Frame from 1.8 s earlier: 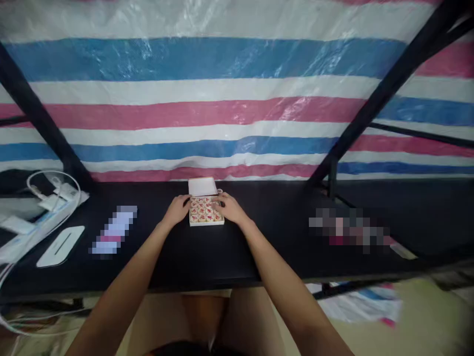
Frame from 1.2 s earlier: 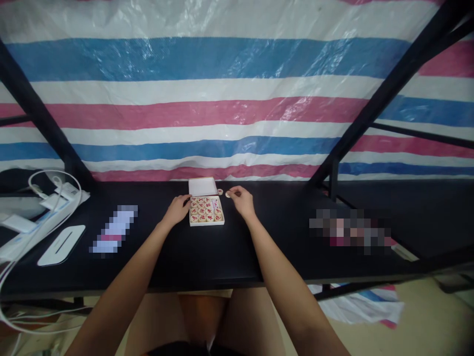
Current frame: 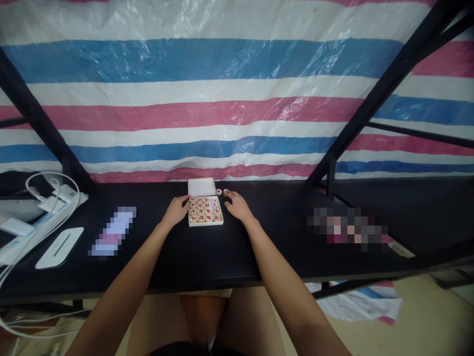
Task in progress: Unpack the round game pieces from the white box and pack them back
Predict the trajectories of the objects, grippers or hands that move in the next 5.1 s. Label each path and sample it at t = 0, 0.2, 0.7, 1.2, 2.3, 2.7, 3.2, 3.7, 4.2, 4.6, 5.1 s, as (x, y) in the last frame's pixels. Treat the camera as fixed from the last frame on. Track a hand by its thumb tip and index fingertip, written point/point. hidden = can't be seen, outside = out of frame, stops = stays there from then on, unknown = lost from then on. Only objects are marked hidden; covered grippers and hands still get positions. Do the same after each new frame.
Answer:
round wooden game piece: hidden hidden hidden hidden (217, 208) (217, 208) (234, 195) (233, 195) (230, 193) stops
right hand: (227, 202)/(222, 195) (227, 203)/(221, 196) (227, 203)/(220, 195) (225, 202)/(220, 193) (214, 210)/(215, 207) (215, 211)/(215, 207) (235, 195)/(236, 195) (236, 200)/(232, 195) (231, 201)/(228, 192) (227, 199)/(225, 193) (225, 200)/(224, 193)

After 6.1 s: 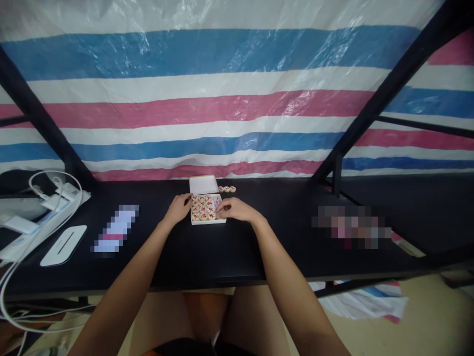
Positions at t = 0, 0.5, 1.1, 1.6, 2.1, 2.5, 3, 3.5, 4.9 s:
round wooden game piece: (221, 214) (219, 212) (248, 184) (240, 192) stops
round wooden game piece: hidden hidden hidden hidden hidden hidden hidden (210, 203) (228, 194)
right hand: (217, 217)/(216, 215) (218, 214)/(215, 209) (245, 184)/(247, 182) (241, 192)/(240, 194) (240, 195)/(236, 190) (236, 195)/(235, 189) (233, 192)/(231, 188) (207, 211)/(205, 207) (230, 197)/(227, 196)

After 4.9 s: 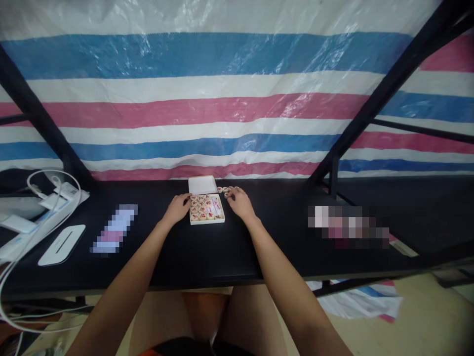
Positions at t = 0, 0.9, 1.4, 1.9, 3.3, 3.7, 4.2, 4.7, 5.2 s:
round wooden game piece: hidden hidden hidden (212, 204) (227, 194) stops
right hand: (229, 197)/(226, 196) (226, 200)/(221, 196) (218, 200)/(214, 197) (212, 205)/(210, 205) (224, 196)/(221, 193) (214, 204)/(208, 202) (215, 205)/(207, 198) (215, 202)/(211, 201) (211, 206)/(208, 203)

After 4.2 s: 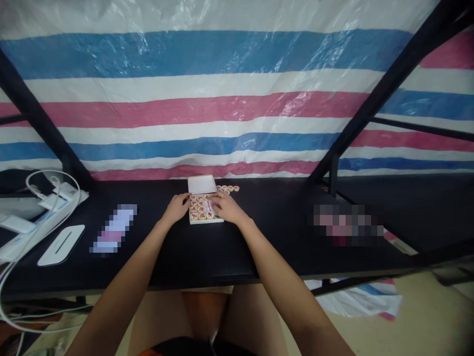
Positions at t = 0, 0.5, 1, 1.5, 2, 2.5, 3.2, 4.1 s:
round wooden game piece: hidden hidden (212, 207) (239, 194) (232, 193) stops
round wooden game piece: hidden hidden hidden hidden hidden hidden (213, 212) (242, 194)
right hand: (214, 204)/(206, 198) (214, 201)/(210, 201) (211, 206)/(207, 203) (238, 196)/(236, 195) (237, 196)/(232, 194) (214, 206)/(211, 206) (213, 220)/(212, 214) (242, 194)/(244, 195)

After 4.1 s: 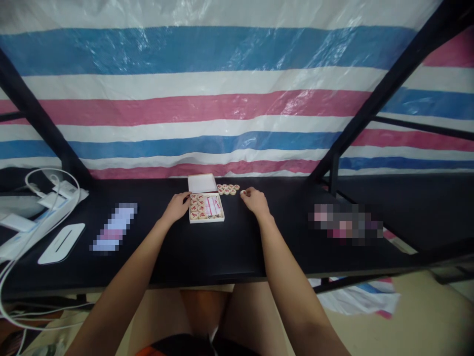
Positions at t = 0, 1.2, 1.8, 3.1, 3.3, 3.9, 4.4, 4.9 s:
round wooden game piece: hidden hidden (205, 202) (226, 196) (224, 197) hidden hidden (223, 197)
round wooden game piece: hidden hidden hidden hidden hidden (212, 202) (214, 198) (234, 197)
right hand: (243, 194)/(244, 194) (240, 194)/(239, 192) (206, 206)/(206, 205) (225, 198)/(223, 198) (225, 201)/(224, 201) (212, 206)/(210, 205) (214, 202)/(214, 200) (230, 201)/(229, 199)

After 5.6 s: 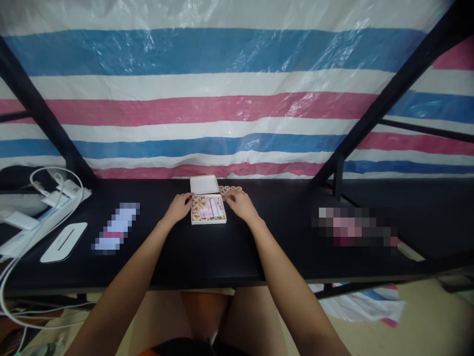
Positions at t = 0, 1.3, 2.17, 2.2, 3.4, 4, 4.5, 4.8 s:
round wooden game piece: hidden hidden hidden hidden (219, 199) (245, 197) stops
right hand: (227, 198)/(224, 200) (237, 201)/(239, 203) (236, 199)/(237, 199) (236, 199)/(237, 199) (219, 201)/(213, 195) (245, 199)/(244, 196) (238, 194)/(240, 191) (197, 216)/(197, 213)

